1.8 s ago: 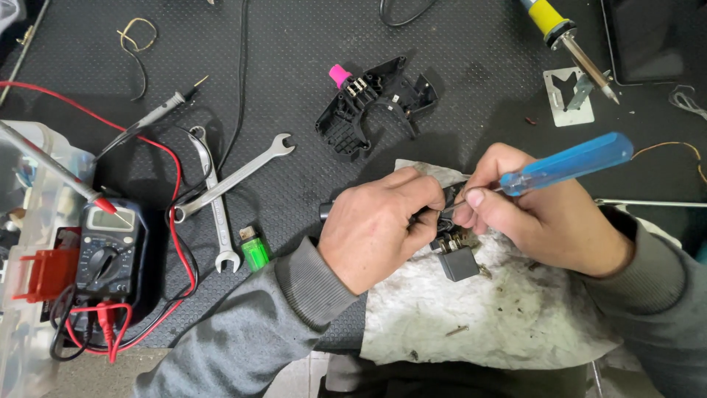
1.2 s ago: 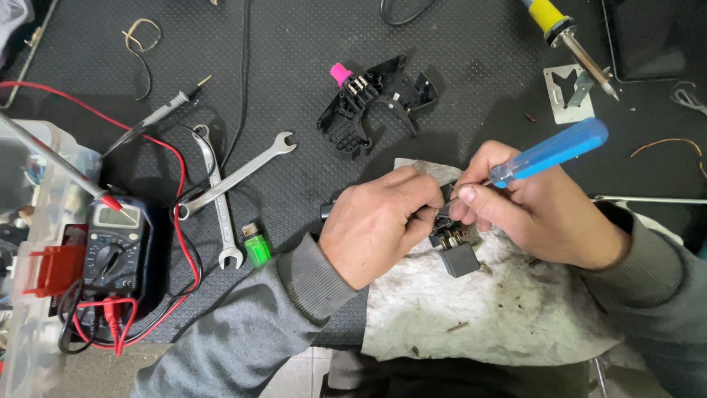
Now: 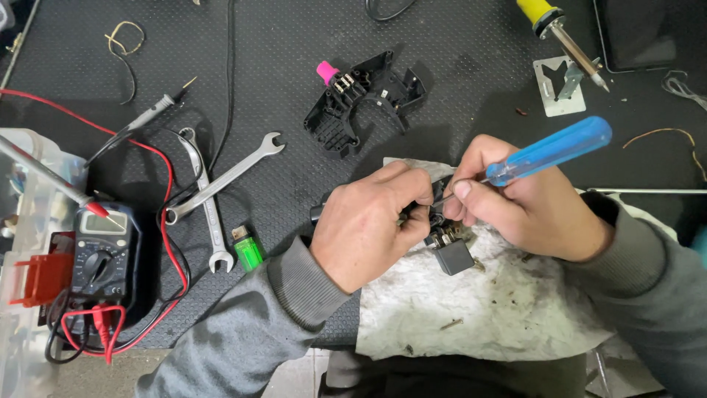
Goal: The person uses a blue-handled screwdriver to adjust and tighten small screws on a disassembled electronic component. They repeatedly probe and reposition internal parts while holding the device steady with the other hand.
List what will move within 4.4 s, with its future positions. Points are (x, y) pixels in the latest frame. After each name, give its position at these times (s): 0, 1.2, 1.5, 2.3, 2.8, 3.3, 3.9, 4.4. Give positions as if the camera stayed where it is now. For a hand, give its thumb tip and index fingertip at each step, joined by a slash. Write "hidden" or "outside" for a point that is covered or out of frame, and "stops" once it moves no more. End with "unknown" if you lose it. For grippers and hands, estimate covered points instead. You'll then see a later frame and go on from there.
blue-handled screwdriver: (528, 161) (517, 161) (518, 164) (523, 158) (521, 159) (517, 163) (508, 185) (501, 191)
right hand: (464, 192)/(464, 192) (455, 196)/(456, 193) (456, 197)/(457, 194) (461, 190)/(462, 187) (461, 194)/(462, 192) (459, 197)/(458, 196) (445, 210)/(447, 206) (441, 214)/(443, 208)

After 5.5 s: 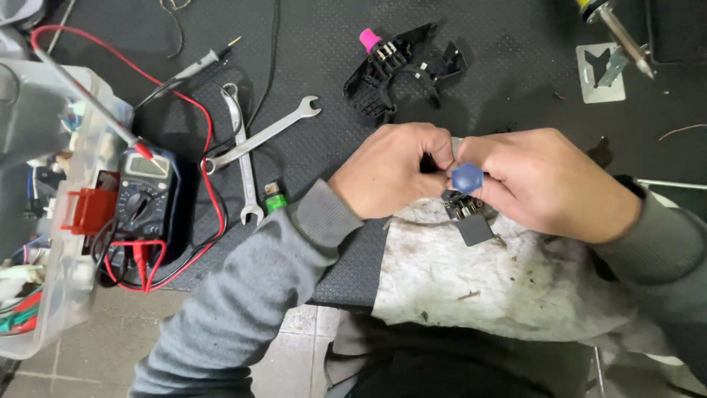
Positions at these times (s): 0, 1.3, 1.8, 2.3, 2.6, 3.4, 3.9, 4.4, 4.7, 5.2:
blue-handled screwdriver: (466, 178) (485, 132) (556, 105) (568, 151) (634, 152) (537, 149) (522, 142) (635, 93) (592, 133) (568, 176)
black stalk switch assembly: (457, 200) (468, 190) (468, 186) (471, 172) (471, 165) (478, 165) (480, 165) (484, 172) (490, 176) (491, 171)
small black plastic piece: hidden hidden hidden hidden hidden hidden hidden (508, 121) (487, 156) (480, 160)
left hand: (450, 184)/(444, 166) (429, 194)/(454, 165) (429, 196)/(455, 166) (433, 177)/(445, 141) (434, 176)/(444, 142) (432, 156)/(429, 135) (433, 160)/(429, 138) (461, 155)/(482, 104) (479, 166)/(492, 128) (470, 173)/(479, 140)
right hand: (462, 187)/(463, 174) (465, 172)/(466, 160) (485, 153)/(485, 149) (485, 162)/(486, 153) (526, 143)/(523, 130) (535, 118)/(522, 104) (530, 112)/(520, 94) (531, 122)/(527, 131) (504, 156)/(498, 153) (499, 181)/(498, 163)

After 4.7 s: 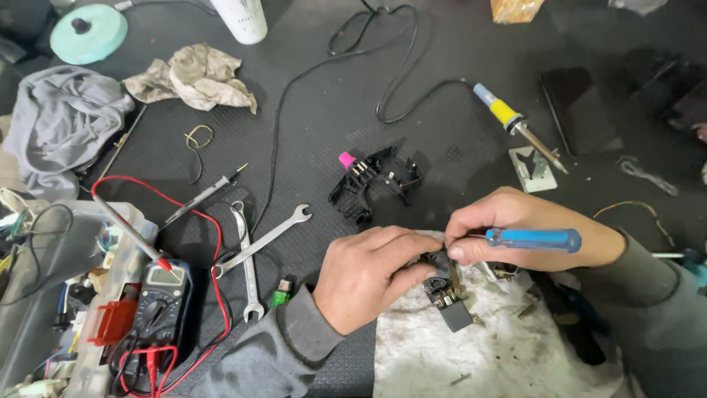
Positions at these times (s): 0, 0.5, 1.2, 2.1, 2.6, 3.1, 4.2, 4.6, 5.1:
blue-handled screwdriver: (517, 239) (510, 274) (489, 317) (512, 273) (477, 294) (485, 304) (521, 261) (508, 284) (500, 294)
small black plastic piece: (442, 261) (436, 265) (433, 263) (439, 276) (436, 276) (435, 274) (436, 272) (433, 274) (431, 274)
left hand: (432, 273)/(435, 244) (428, 278)/(429, 251) (427, 280)/(419, 254) (427, 275)/(422, 258) (425, 285)/(421, 260) (429, 290)/(424, 256) (429, 291)/(420, 263) stops
right hand: (454, 261)/(451, 257) (455, 281)/(453, 265) (451, 290)/(459, 268) (446, 273)/(447, 261) (439, 272)/(446, 254) (448, 282)/(447, 262) (465, 282)/(455, 276) (453, 295)/(448, 279) (448, 300)/(443, 278)

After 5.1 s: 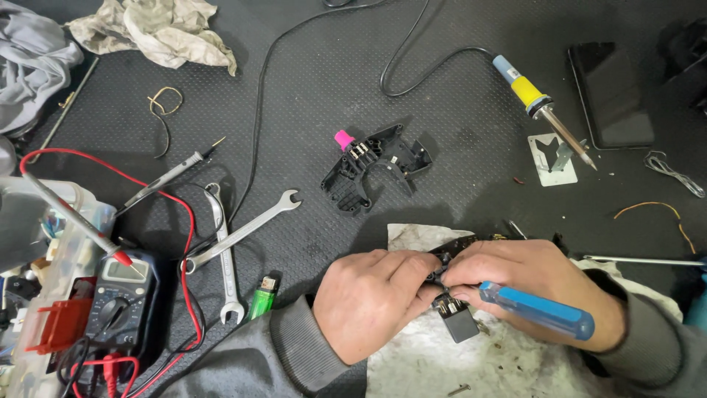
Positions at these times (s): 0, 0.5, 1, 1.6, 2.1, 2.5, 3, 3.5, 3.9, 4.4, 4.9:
blue-handled screwdriver: (517, 303) (516, 295) (492, 281) (488, 283) (488, 285) (489, 279) (489, 278) (467, 282) (468, 278) (476, 284) (482, 275)
left hand: (435, 297)/(429, 266) (433, 297)/(425, 267) (431, 292)/(418, 275) (428, 296)/(416, 278) (428, 296)/(420, 279) (428, 294)/(417, 275) (440, 293)/(420, 276) (437, 292)/(414, 273) (441, 291)/(413, 274) (443, 294)/(416, 279) (438, 295)/(418, 278)
right hand: (456, 304)/(452, 281) (452, 303)/(447, 278) (443, 291)/(443, 275) (442, 292)/(443, 278) (441, 295)/(449, 281) (440, 289)/(449, 278) (440, 285)/(451, 277) (438, 290)/(441, 276) (439, 292)/(440, 276) (443, 297)/(438, 282) (446, 298)/(441, 281)

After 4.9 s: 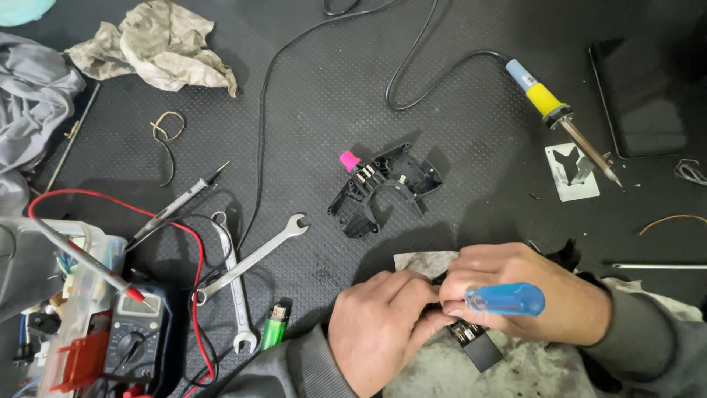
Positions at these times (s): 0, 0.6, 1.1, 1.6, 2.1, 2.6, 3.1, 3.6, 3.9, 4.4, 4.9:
blue-handled screwdriver: (494, 300) (494, 303) (488, 311) (496, 306) (486, 305) (481, 318) (490, 311) (492, 324) (475, 315) (486, 309) (485, 304)

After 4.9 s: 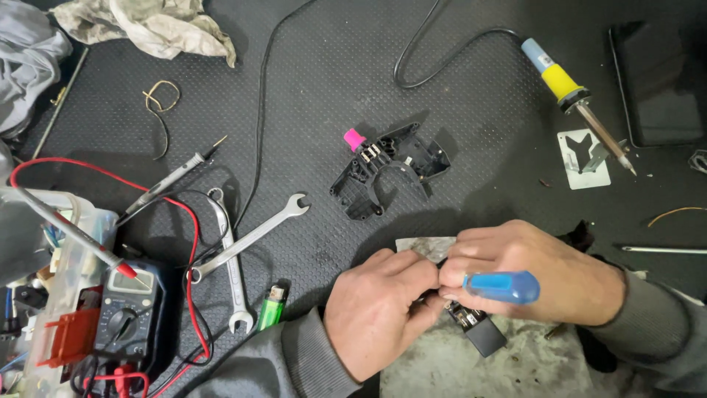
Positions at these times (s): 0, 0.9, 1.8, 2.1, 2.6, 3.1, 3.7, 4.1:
blue-handled screwdriver: (492, 286) (564, 282) (579, 231) (585, 168) (540, 200) (525, 217) (557, 268) (554, 281)
black stalk switch assembly: (462, 307) (461, 297) (458, 297) (456, 297) (456, 297) (456, 297) (444, 297) (441, 303)
small black plastic piece: hidden (452, 287) (429, 269) (404, 247) (363, 230) hidden hidden hidden
left hand: (440, 303)/(430, 288) (440, 305)/(431, 284) (423, 285)/(411, 262) (401, 268)/(397, 242) (365, 254)/(376, 235) (403, 275)/(406, 256) (417, 306)/(407, 250) (424, 309)/(420, 288)
right hand: (452, 300)/(455, 286) (478, 300)/(469, 280) (496, 281)/(476, 264) (512, 263)/(510, 197) (506, 253)/(496, 233) (495, 269)/(489, 246) (507, 294)/(508, 261) (498, 301)/(507, 268)

